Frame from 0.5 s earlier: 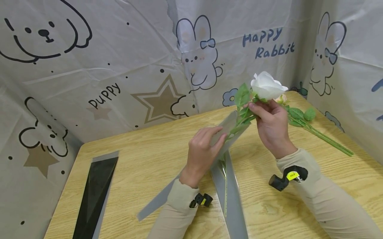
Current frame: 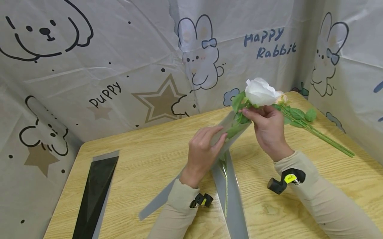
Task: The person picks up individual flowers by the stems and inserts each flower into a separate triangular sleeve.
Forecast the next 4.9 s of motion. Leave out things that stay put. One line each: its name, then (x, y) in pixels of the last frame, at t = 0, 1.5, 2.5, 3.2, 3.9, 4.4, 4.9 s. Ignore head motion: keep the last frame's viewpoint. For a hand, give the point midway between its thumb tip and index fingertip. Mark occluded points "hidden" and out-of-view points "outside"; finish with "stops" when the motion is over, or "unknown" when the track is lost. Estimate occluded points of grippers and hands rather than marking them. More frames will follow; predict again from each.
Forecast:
white rose: (253, 103) (247, 107) (244, 106) (244, 108) (243, 112) (241, 118) (235, 130)
grey triangular sleeve: (177, 183) (176, 181) (219, 143) (176, 184) (176, 178) (175, 178) (172, 182)
left hand: (219, 130) (215, 129) (215, 130) (217, 131) (221, 133) (215, 129) (212, 127)
right hand: (241, 106) (237, 109) (237, 111) (237, 110) (236, 113) (233, 119) (228, 134)

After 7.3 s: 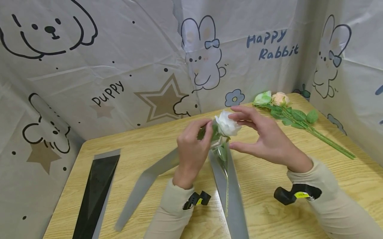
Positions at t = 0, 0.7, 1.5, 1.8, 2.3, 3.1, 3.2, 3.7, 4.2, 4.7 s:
grey triangular sleeve: (168, 161) (166, 157) (170, 168) (171, 173) (170, 174) (170, 173) (170, 173) (171, 174) stops
left hand: (206, 122) (207, 122) (210, 124) (210, 124) (210, 124) (210, 124) (210, 124) (211, 125) (213, 126) (214, 127)

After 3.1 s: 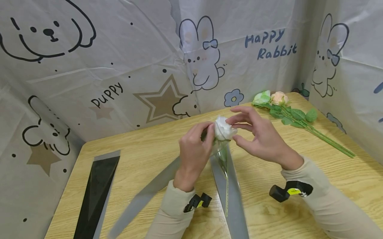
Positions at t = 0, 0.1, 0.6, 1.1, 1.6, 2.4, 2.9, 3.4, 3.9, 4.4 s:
grey triangular sleeve: (169, 173) (169, 174) (170, 175) (170, 176) (171, 177) (170, 181) (168, 189) (163, 202) (161, 203) (163, 196)
left hand: (208, 124) (208, 124) (210, 125) (212, 126) (213, 127) (214, 128) (219, 129) (219, 129) (217, 128) (215, 127)
right hand: (227, 124) (228, 123) (227, 121) (227, 121) (227, 122) (230, 119) (227, 120) (232, 117) (235, 113) (232, 113)

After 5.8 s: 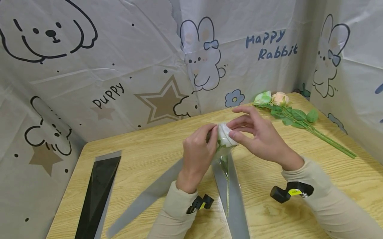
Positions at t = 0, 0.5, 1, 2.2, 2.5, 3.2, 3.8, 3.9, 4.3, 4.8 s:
white rose: (224, 139) (222, 141) (217, 142) (216, 150) (216, 152) (215, 150) (221, 148) (222, 146) (221, 140) (187, 137)
grey triangular sleeve: (168, 179) (167, 179) (165, 177) (166, 177) (165, 173) (166, 180) (206, 178) (205, 178) (211, 185) (197, 177)
left hand: (212, 127) (210, 126) (205, 124) (206, 126) (206, 126) (207, 125) (209, 132) (209, 136) (210, 149) (185, 145)
right hand: (226, 123) (223, 126) (222, 128) (212, 139) (209, 143) (215, 136) (224, 123) (226, 120) (221, 111) (221, 108)

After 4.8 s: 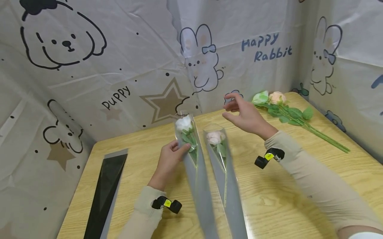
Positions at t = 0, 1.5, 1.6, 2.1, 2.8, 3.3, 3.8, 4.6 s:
grey triangular sleeve: (197, 171) (204, 177) stops
black triangular sleeve: (105, 194) (105, 194) (105, 194) (97, 190) (117, 152) (125, 142) (126, 202) (171, 181)
left hand: (185, 142) (161, 145) (150, 144) (123, 161) (115, 156) (124, 140) (162, 135) (215, 152)
right hand: (218, 107) (260, 114) (258, 113) (243, 115) (241, 116) (235, 119) (218, 133) (213, 137)

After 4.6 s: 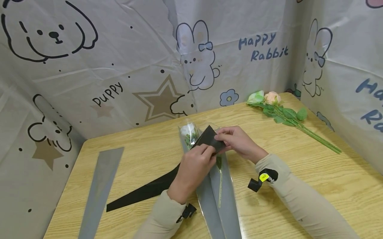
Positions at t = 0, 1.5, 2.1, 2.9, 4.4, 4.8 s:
left hand: (210, 152) (207, 141) (204, 138) (205, 138) (203, 138) (202, 138)
right hand: (209, 137) (209, 141) (217, 136) (216, 134) (233, 122) (255, 109)

